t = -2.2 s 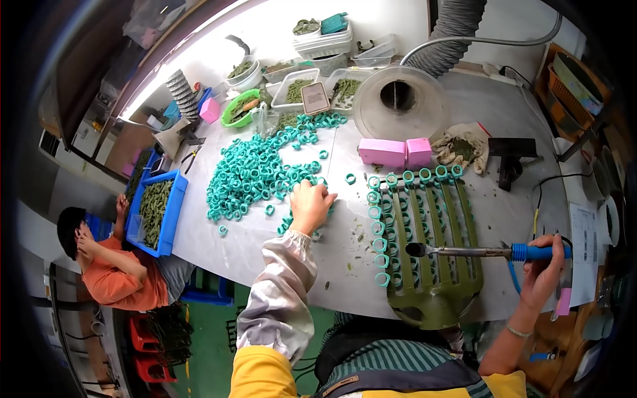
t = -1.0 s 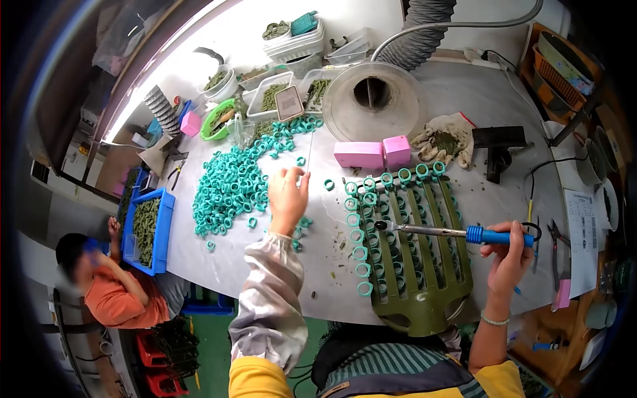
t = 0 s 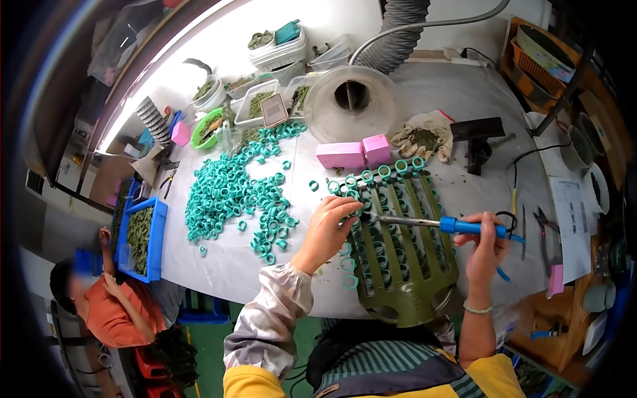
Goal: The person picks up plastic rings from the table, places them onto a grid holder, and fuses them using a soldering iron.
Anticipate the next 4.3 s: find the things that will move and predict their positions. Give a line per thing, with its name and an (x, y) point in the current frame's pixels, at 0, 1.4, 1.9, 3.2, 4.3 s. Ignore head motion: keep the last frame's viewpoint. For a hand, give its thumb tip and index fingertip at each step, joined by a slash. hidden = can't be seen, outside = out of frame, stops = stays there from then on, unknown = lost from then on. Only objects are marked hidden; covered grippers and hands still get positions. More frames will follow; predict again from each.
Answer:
blue-handled soldering iron: (434, 224) (443, 238) (446, 247) (456, 258) (456, 270)
teal plastic ring: hidden hidden (278, 239) (362, 243) (362, 243)
left hand: (354, 221)/(361, 206) (359, 236)/(367, 222) (282, 241)/(275, 240) (272, 262)/(270, 254) (266, 260)/(263, 259)
right hand: (489, 215)/(469, 222) (500, 228)/(483, 235) (510, 233)/(491, 242) (523, 240)/(504, 251) (526, 256)/(507, 263)

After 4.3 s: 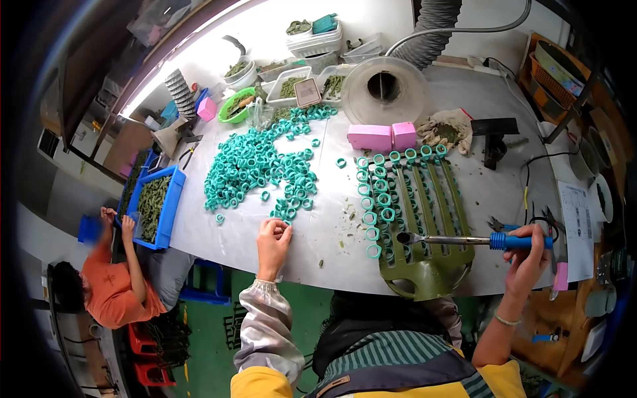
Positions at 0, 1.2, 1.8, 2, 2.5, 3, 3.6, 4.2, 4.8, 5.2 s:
blue-handled soldering iron: (477, 240) (477, 241) (480, 247) (480, 249) (483, 254) (490, 247) (486, 212) (462, 178) (474, 196) (477, 197)
teal plastic ring: (284, 225) (391, 234) stops
teal plastic ring: hidden hidden (320, 225) (380, 248) (395, 250) stops
teal plastic ring: hidden hidden hidden hidden hidden (301, 219) (339, 190) (399, 169) stops
left hand: (288, 228)/(285, 227) (390, 236)/(397, 221) (329, 231)/(329, 218) (382, 254)/(392, 240) (395, 256)/(405, 242) (308, 221)/(305, 212) (347, 196)/(346, 181) (399, 174)/(405, 162) (312, 178)/(307, 178) (306, 158)/(306, 153)
right hand: (539, 228)/(522, 235) (534, 227)/(518, 236) (539, 231)/(522, 242) (538, 233)/(520, 243) (541, 235)/(523, 246) (549, 231)/(533, 241) (542, 203)/(526, 211) (509, 176)/(493, 182) (530, 188)/(513, 195) (533, 189)/(517, 196)

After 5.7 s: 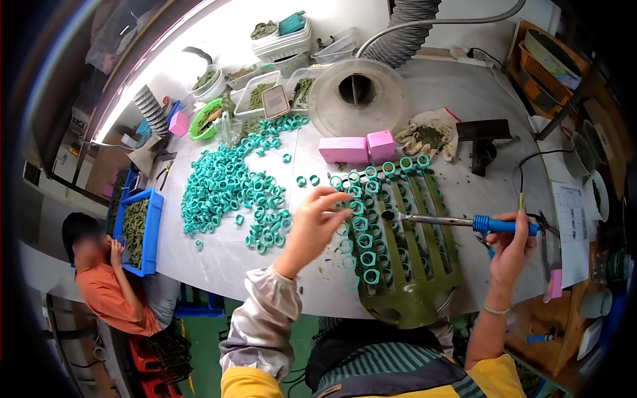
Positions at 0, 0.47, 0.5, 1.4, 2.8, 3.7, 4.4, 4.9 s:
blue-handled soldering iron: (462, 222) (452, 214) (452, 214) (468, 234) (472, 245) (477, 256) stops
teal plastic ring: (343, 204) (377, 204) stops
teal plastic ring: hidden hidden hidden (304, 216) (379, 219) stops
teal plastic ring: hidden hidden hidden hidden (320, 218) (385, 236) stops
teal plastic ring: hidden hidden hidden hidden hidden hidden (291, 238) (392, 257)
left hand: (348, 214)/(351, 198) (378, 211)/(384, 196) (379, 211)/(385, 196) (310, 224)/(312, 210) (324, 223)/(324, 216) (307, 221)/(318, 207) (298, 243)/(299, 233) (390, 267)/(400, 250)
right hand: (524, 213)/(504, 222) (506, 209)/(487, 215) (505, 208)/(486, 215) (531, 225)/(512, 232) (535, 234)/(515, 243) (538, 239)/(521, 250) (541, 242)/(522, 254) (531, 243)/(513, 252)

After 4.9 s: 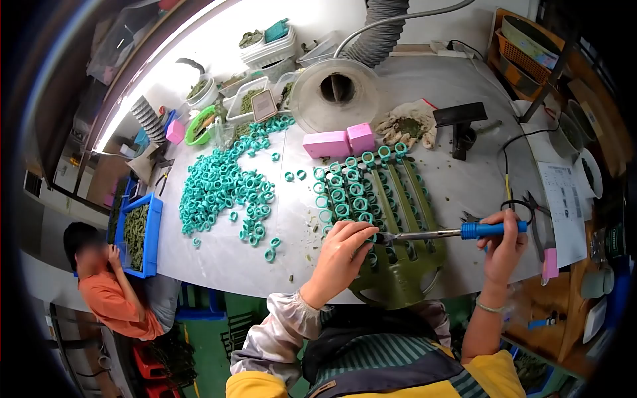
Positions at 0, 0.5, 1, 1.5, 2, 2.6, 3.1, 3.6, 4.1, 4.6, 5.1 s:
blue-handled soldering iron: (451, 233) (460, 239) (460, 242) (464, 244) (461, 245) (470, 248) (471, 230) (452, 184) (452, 182) (455, 193) (457, 194)
teal plastic ring: (276, 243) (276, 243) (277, 240) (289, 242) (373, 256) stops
teal plastic ring: (270, 255) (270, 255) (270, 255) (270, 255) (270, 255) (270, 255) (268, 243) (365, 171) stops
teal plastic ring: hidden hidden hidden hidden hidden hidden hidden hidden hidden (255, 198) (332, 184)
left hand: (370, 247)/(377, 229) (352, 235)/(357, 221) (277, 247)/(276, 241) (294, 249)/(294, 233) (372, 264)/(379, 247) (318, 243)/(320, 235) (265, 242)/(270, 234) (365, 181)/(369, 164) (369, 179)/(376, 164) (260, 195)/(254, 205) (334, 191)/(336, 179)
right hand: (510, 213)/(493, 224) (524, 213)/(507, 224) (526, 214)/(509, 228) (530, 218)/(512, 230) (523, 220)/(506, 231) (534, 220)/(518, 232) (538, 208)/(522, 220) (507, 174)/(491, 182) (507, 173)/(490, 181) (516, 180)/(500, 187) (517, 182)/(499, 190)

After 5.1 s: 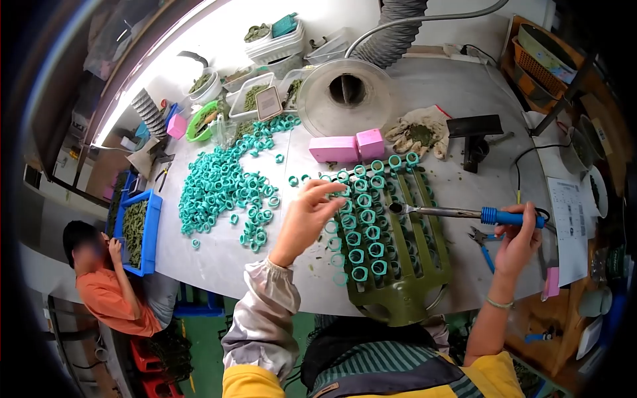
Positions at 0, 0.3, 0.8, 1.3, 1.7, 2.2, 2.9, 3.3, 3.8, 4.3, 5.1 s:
blue-handled soldering iron: (470, 214) (466, 212) (471, 216) (471, 224) (473, 225) (473, 225) (478, 233) (480, 236) (472, 236) (483, 245) (488, 251)
teal plastic ring: (339, 194) (382, 199) stops
teal plastic ring: hidden hidden hidden hidden (267, 190) (387, 213) stops
teal plastic ring: hidden hidden hidden hidden (283, 217) (283, 217) (284, 211) (285, 208) (395, 232) (391, 229) (391, 229)
left hand: (342, 204)/(345, 191) (380, 207)/(387, 191) (382, 201)/(387, 185) (276, 208)/(277, 203) (274, 190)/(268, 190) (385, 222)/(392, 207) (300, 192)/(293, 191) (294, 215)/(289, 203) (395, 241)/(402, 224) (337, 202)/(336, 196) (292, 227)/(293, 223)
right hand: (531, 207)/(512, 213) (523, 204)/(506, 212) (532, 207)/(514, 214) (534, 213)/(516, 221) (538, 215)/(519, 222) (532, 215)/(514, 223) (539, 220)/(522, 229) (543, 224)/(524, 231) (531, 224)/(513, 233) (546, 227)/(527, 237) (552, 237)/(533, 245)

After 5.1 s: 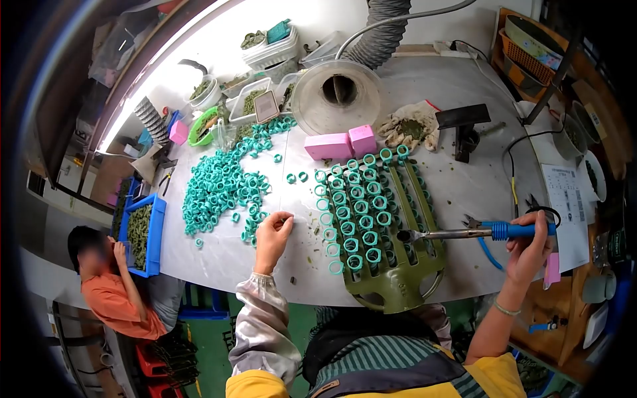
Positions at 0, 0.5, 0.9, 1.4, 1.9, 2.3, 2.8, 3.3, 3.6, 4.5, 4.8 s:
blue-handled soldering iron: (479, 233) (477, 233) (478, 236) (479, 238) (479, 242) (486, 245) (472, 245) (498, 237) (495, 229) (478, 200) (464, 185)
teal plastic ring: (286, 218) (283, 222) (374, 238) (392, 237) (387, 235) stops
teal plastic ring: hidden hidden hidden hidden (257, 209) (300, 226) (397, 253) (387, 253) stops
teal plastic ring: hidden hidden hidden hidden hidden (276, 212) (276, 212) (276, 212) (276, 212) (339, 181) (390, 170)
left hand: (290, 221)/(291, 217) (288, 222)/(287, 221) (374, 247)/(381, 228) (392, 244)/(400, 228) (265, 209)/(255, 214) (305, 231)/(305, 222) (396, 261)/(404, 246) (411, 317)/(420, 287) (357, 282)/(365, 271) (342, 191)/(344, 175) (386, 178)/(393, 163)
right hand: (543, 215)/(525, 224) (542, 215)/(524, 225) (540, 217)/(522, 229) (538, 216)/(522, 229) (542, 217)/(526, 229) (549, 224)/(531, 233) (530, 221)/(513, 234) (558, 221)/(541, 231) (558, 217)/(541, 224) (538, 196)/(519, 201) (517, 181)/(499, 187)

